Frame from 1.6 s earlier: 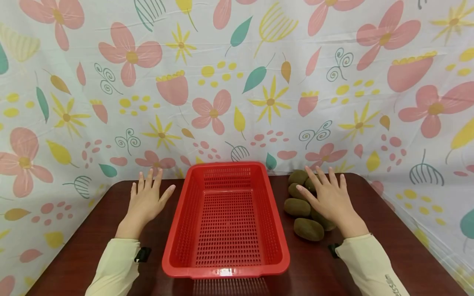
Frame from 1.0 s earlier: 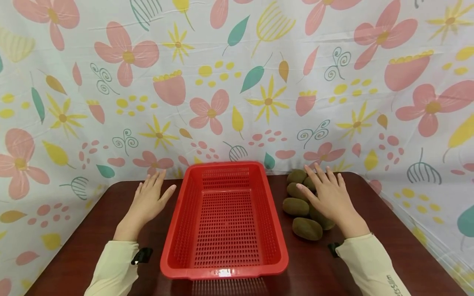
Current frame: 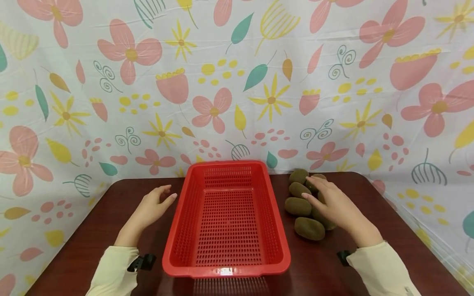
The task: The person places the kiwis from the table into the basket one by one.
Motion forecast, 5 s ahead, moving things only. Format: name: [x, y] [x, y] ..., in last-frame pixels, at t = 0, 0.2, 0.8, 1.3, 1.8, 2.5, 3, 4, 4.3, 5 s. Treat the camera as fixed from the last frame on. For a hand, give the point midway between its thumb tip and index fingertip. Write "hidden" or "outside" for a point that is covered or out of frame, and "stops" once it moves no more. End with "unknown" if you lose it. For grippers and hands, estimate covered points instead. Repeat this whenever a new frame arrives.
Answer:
brown kiwi: [310, 229] [310, 229] [310, 229] [309, 229] [308, 232] [304, 223] [285, 192] [224, 186] [210, 195] [203, 230]
left hand: [181, 191] [183, 193] [186, 199] stops
right hand: [313, 187] [314, 192] [311, 214] [309, 222] [309, 229] [304, 220] [285, 192] [225, 188] [211, 196] [209, 230]

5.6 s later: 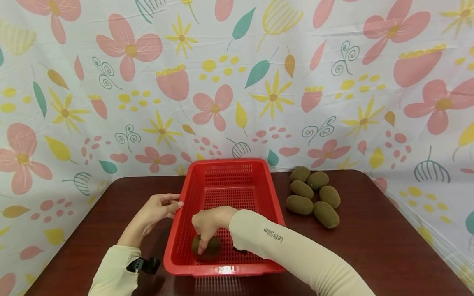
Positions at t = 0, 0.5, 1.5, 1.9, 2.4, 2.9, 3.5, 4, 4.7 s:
right hand: [209, 244] [211, 244] [216, 233] [219, 214] [242, 195] [271, 183] [299, 195] [304, 202] [305, 206]

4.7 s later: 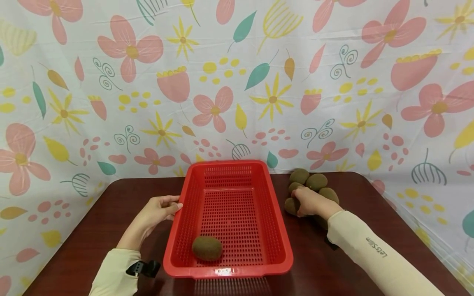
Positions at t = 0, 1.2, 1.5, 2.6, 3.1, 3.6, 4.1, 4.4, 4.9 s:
brown kiwi: [297, 206] [294, 187] [293, 178] [253, 163] [225, 171] [211, 194] [210, 213] [211, 221] [210, 224]
right hand: [304, 208] [301, 187] [300, 179] [259, 162] [231, 172] [216, 197] [216, 218] [217, 224] [215, 227]

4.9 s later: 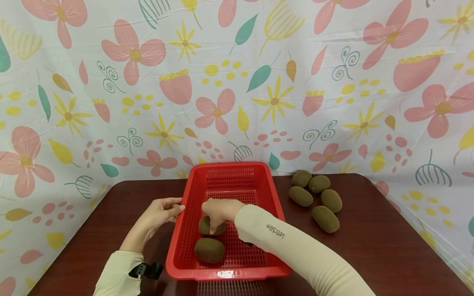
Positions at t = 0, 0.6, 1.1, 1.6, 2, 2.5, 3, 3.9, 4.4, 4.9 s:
right hand: [217, 229] [217, 230] [215, 226] [218, 216] [233, 196] [277, 182] [304, 185] [305, 189] [303, 198] [303, 195]

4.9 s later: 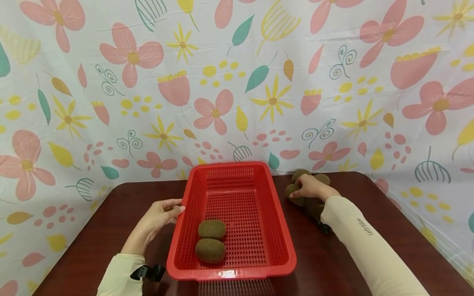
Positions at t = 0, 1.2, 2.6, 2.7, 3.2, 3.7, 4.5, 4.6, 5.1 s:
brown kiwi: [297, 195] [277, 168] [218, 184] [216, 187] [211, 201] [212, 210] [212, 212] [212, 211] [212, 208]
right hand: [303, 194] [279, 166] [222, 184] [219, 188] [214, 201] [214, 210] [214, 209] [215, 208] [224, 194]

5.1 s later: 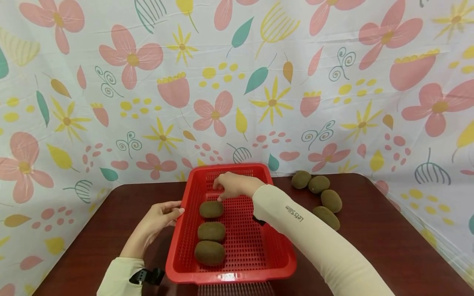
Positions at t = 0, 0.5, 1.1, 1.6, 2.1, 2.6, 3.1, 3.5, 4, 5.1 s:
brown kiwi: [327, 218] [327, 218] [327, 218] [327, 218] [327, 218] [327, 218] [324, 221] [323, 221] [321, 215] [297, 185]
right hand: [224, 196] [239, 180] [278, 175] [311, 188] [327, 203] [331, 212] [332, 216] [331, 217] [327, 211] [304, 180]

